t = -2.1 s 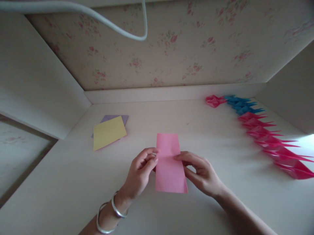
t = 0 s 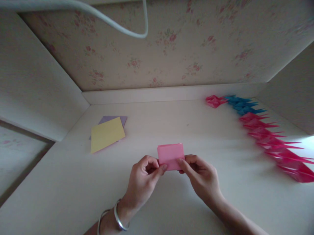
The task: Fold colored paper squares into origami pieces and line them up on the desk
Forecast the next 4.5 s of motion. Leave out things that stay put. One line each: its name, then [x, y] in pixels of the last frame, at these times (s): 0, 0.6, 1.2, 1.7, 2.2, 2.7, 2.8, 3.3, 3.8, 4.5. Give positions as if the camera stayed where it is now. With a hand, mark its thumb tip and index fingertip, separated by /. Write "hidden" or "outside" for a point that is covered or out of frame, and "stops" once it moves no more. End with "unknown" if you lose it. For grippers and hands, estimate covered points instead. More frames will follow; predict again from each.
pink paper sheet: [171, 156] [171, 157] [178, 154] [179, 154] [177, 155] [174, 157] [173, 159] [173, 160] [170, 159] [164, 152]
left hand: [165, 165]/[159, 170] [164, 165]/[158, 171] [169, 168]/[165, 167] [167, 166]/[165, 166] [167, 164]/[163, 166] [172, 168]/[170, 164] [173, 169]/[173, 168] [175, 171]/[177, 180] [170, 168]/[172, 186] [164, 162]/[167, 175]
right hand: [180, 161]/[183, 170] [179, 159]/[183, 164] [184, 153]/[181, 162] [184, 155]/[181, 161] [183, 155]/[181, 164] [181, 156]/[177, 164] [179, 158]/[174, 162] [179, 156]/[175, 162] [171, 168]/[174, 172] [189, 151]/[183, 147]

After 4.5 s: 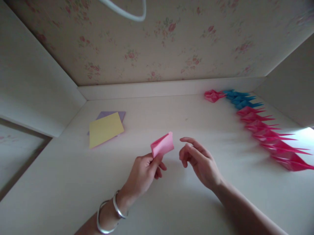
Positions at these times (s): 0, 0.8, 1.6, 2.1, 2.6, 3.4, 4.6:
pink paper sheet: [163, 145] [170, 158] [159, 149] [160, 151] [158, 149] [165, 148] [163, 146]
left hand: [163, 155]/[166, 167] [164, 155]/[169, 158] [160, 149]/[161, 155] [161, 151]/[161, 161] [165, 156]/[167, 161] [169, 161]/[168, 164] [168, 163]/[165, 171]
right hand: [187, 143]/[181, 140] [180, 153]/[177, 144] [181, 156]/[175, 148] [176, 169]/[173, 163] [178, 156]/[175, 161] [180, 151]/[178, 154] [181, 150]/[179, 150]

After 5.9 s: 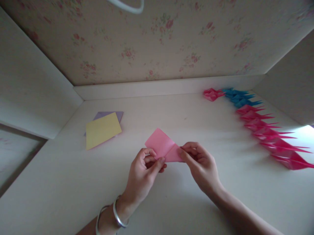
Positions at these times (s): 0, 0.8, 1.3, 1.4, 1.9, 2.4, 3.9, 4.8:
pink paper sheet: [162, 146] [161, 144] [160, 148] [160, 148] [168, 157] [162, 150] [155, 145] [169, 154]
left hand: [164, 158]/[155, 156] [162, 156]/[146, 156] [165, 157]/[168, 162] [165, 157]/[168, 163] [167, 163]/[170, 164] [163, 157]/[165, 163] [157, 151]/[158, 156] [160, 158]/[159, 146]
right hand: [180, 151]/[182, 151] [179, 151]/[181, 151] [178, 153]/[181, 153] [178, 153]/[180, 153] [169, 162]/[173, 148] [171, 160]/[175, 145] [172, 156]/[162, 156] [180, 166]/[183, 144]

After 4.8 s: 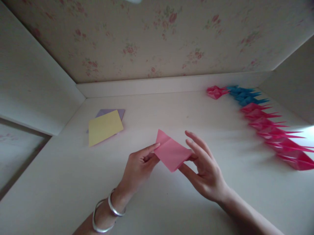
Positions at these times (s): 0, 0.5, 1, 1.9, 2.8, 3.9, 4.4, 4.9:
pink paper sheet: [171, 151] [173, 158] [172, 147] [171, 146] [170, 150] stops
left hand: [161, 155]/[160, 144] [165, 164]/[165, 146] [162, 163]/[167, 159] [164, 159]/[165, 158] [170, 161]/[170, 159] [171, 161]/[171, 168] [168, 158]/[171, 166] [167, 158]/[171, 167]
right hand: [182, 164]/[185, 142] [181, 173]/[174, 159] [187, 167]/[182, 164] [183, 153]/[181, 162] [178, 149]/[175, 142] [169, 164]/[168, 156] [174, 155]/[167, 149] [175, 155]/[169, 155]

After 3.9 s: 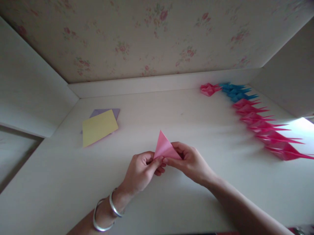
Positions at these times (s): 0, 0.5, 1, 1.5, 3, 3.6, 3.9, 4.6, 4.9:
pink paper sheet: [165, 148] [164, 147] [164, 146] [166, 147] [160, 142] [158, 147] [168, 164] [168, 163] [168, 160]
left hand: [165, 157]/[166, 165] [163, 155]/[166, 162] [162, 155]/[166, 163] [163, 158]/[166, 167] [156, 149]/[159, 156] [151, 147]/[151, 154] [159, 158]/[162, 164] [160, 155]/[163, 161] [160, 154]/[159, 147]
right hand: [164, 161]/[163, 153] [168, 152]/[161, 146] [169, 151]/[164, 152] [165, 157]/[162, 147] [168, 157]/[165, 147] [170, 150]/[169, 146] [176, 158]/[166, 149] [178, 170]/[162, 155] [175, 169]/[162, 157]

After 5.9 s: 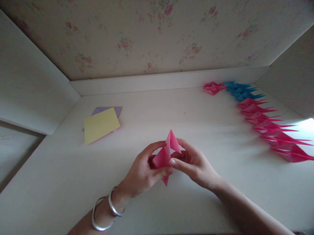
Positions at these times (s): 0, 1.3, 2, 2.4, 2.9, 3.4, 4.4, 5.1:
pink paper sheet: [166, 154] [173, 160] [182, 170] [180, 168] [173, 165] [169, 164] [169, 173] [167, 164]
left hand: [173, 170]/[169, 144] [162, 150]/[161, 146] [167, 156]/[173, 155] [168, 155]/[172, 154] [162, 152]/[166, 154] [166, 152]/[168, 151] [165, 153]/[165, 165] [159, 150]/[160, 156]
right hand: [171, 161]/[166, 142] [177, 158]/[170, 156] [177, 158]/[173, 153] [176, 159]/[175, 142] [182, 142]/[172, 142] [171, 149]/[168, 154] [168, 154]/[166, 164] [171, 150]/[169, 159]

